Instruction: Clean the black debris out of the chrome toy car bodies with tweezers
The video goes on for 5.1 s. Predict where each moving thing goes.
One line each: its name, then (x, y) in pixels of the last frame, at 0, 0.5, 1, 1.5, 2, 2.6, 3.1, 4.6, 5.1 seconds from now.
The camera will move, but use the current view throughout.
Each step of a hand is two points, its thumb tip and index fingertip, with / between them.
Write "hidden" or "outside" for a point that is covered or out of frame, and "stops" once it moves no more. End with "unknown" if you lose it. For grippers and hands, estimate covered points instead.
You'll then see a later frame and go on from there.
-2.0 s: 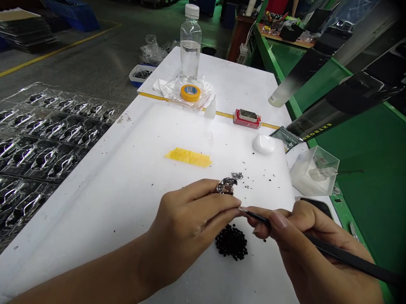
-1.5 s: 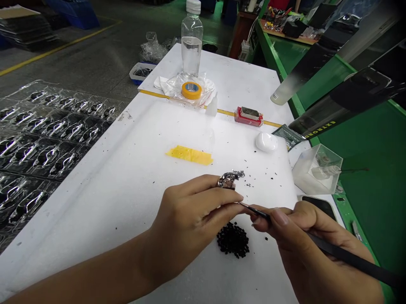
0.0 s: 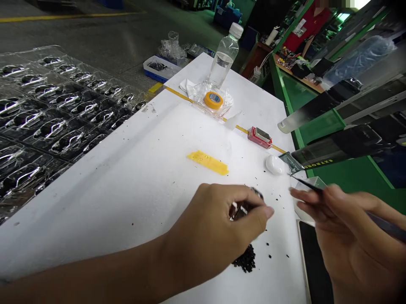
chrome toy car body: (244, 206) (261, 246) (275, 252) (265, 259) (250, 214) stops
black tweezers: (352, 208) (245, 168) (244, 168) (291, 177) (322, 258) (316, 259) (313, 257) (306, 254) (310, 256)
left hand: (279, 221)/(273, 222) (291, 268)/(288, 247) (273, 242)/(285, 254) (277, 247)/(285, 249) (260, 189)/(267, 218) (259, 190)/(269, 222) (261, 190)/(266, 222) stops
right hand: (316, 193)/(324, 200) (217, 155)/(225, 165) (215, 156)/(223, 165) (257, 163)/(266, 171) (282, 235)/(289, 251) (273, 229)/(283, 245) (273, 233)/(278, 239) (270, 235)/(283, 245) (271, 236)/(281, 243)

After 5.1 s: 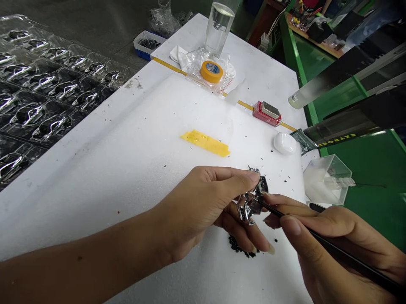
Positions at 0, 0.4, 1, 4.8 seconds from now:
chrome toy car body: (252, 199) (252, 200) (252, 199) (267, 208)
left hand: (269, 170)/(273, 204) (270, 170)/(274, 205) (270, 170)/(275, 205) (285, 181)/(263, 173)

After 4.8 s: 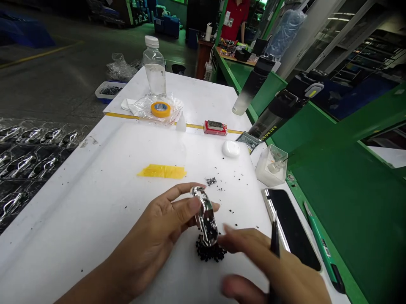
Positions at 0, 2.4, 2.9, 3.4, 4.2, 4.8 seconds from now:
chrome toy car body: (205, 216) (204, 215) (205, 213) (190, 237) (204, 238) (196, 210)
black tweezers: hidden hidden (290, 252) (226, 176) (186, 172) (253, 219)
left hand: (205, 192)/(205, 187) (222, 244)/(228, 238) (217, 239)/(227, 234) (209, 226)/(222, 252) (213, 225)/(210, 253) (190, 193)/(194, 180)

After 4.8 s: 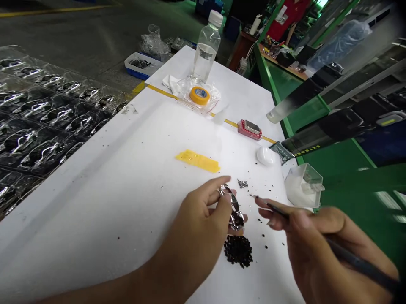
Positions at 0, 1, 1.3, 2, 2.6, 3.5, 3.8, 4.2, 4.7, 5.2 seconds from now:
chrome toy car body: (232, 208) (234, 193) (234, 192) (238, 193) (236, 194) stops
black tweezers: (327, 241) (309, 259) (308, 261) (308, 262) (310, 263) (308, 261) (309, 258) (307, 260) (304, 259) (299, 260)
left hand: (232, 189)/(230, 177) (243, 181)/(232, 163) (243, 184)/(235, 164) (249, 193)/(243, 169) (240, 181)/(238, 166) (240, 182)/(238, 165) (240, 184)/(239, 167) (240, 181)/(236, 164) stops
right hand: (288, 214)/(298, 228) (266, 224)/(273, 239) (260, 226)/(267, 236) (262, 225)/(269, 238) (269, 231)/(279, 246) (267, 229)/(278, 241) (267, 229)/(278, 242) (266, 230)/(275, 240) (264, 231)/(277, 242) (258, 238)/(275, 247)

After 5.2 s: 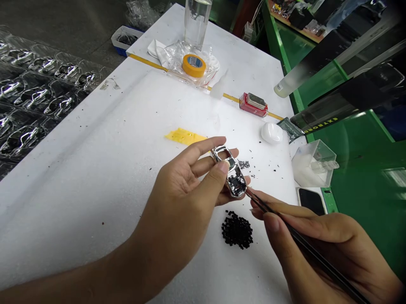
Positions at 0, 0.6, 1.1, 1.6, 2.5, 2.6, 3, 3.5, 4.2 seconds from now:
chrome toy car body: (230, 172) (227, 161) (255, 176) (249, 172) (242, 168) (240, 174) (244, 181) (242, 174) (241, 172)
black tweezers: (308, 246) (339, 233) (360, 241) (358, 242) (355, 236) (351, 245) (329, 249) (325, 249) (316, 250)
left hand: (234, 158)/(231, 140) (263, 186)/(264, 159) (264, 215)/(280, 213) (270, 213)/(278, 210) (291, 222)/(276, 176) (278, 196)/(263, 156) (250, 162)/(257, 156) (242, 154)/(247, 179) (260, 171)/(253, 179)
right hand: (258, 221)/(278, 231) (299, 209)/(306, 228) (313, 219)/(323, 232) (316, 218)/(323, 238) (320, 216)/(326, 231) (300, 216)/(312, 233) (278, 216)/(291, 234) (277, 217)/(290, 238) (262, 217)/(278, 224)

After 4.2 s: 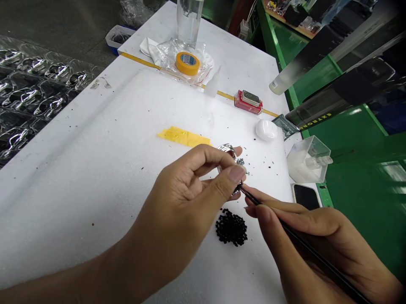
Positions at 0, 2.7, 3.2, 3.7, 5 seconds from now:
chrome toy car body: (230, 169) (236, 183) (246, 189) (233, 179) (217, 172)
black tweezers: (304, 245) hidden outside outside (300, 241)
left hand: (249, 167)/(243, 175) (238, 165)/(224, 190) (254, 186)/(230, 163) (237, 162)/(233, 153) (219, 162)/(212, 151)

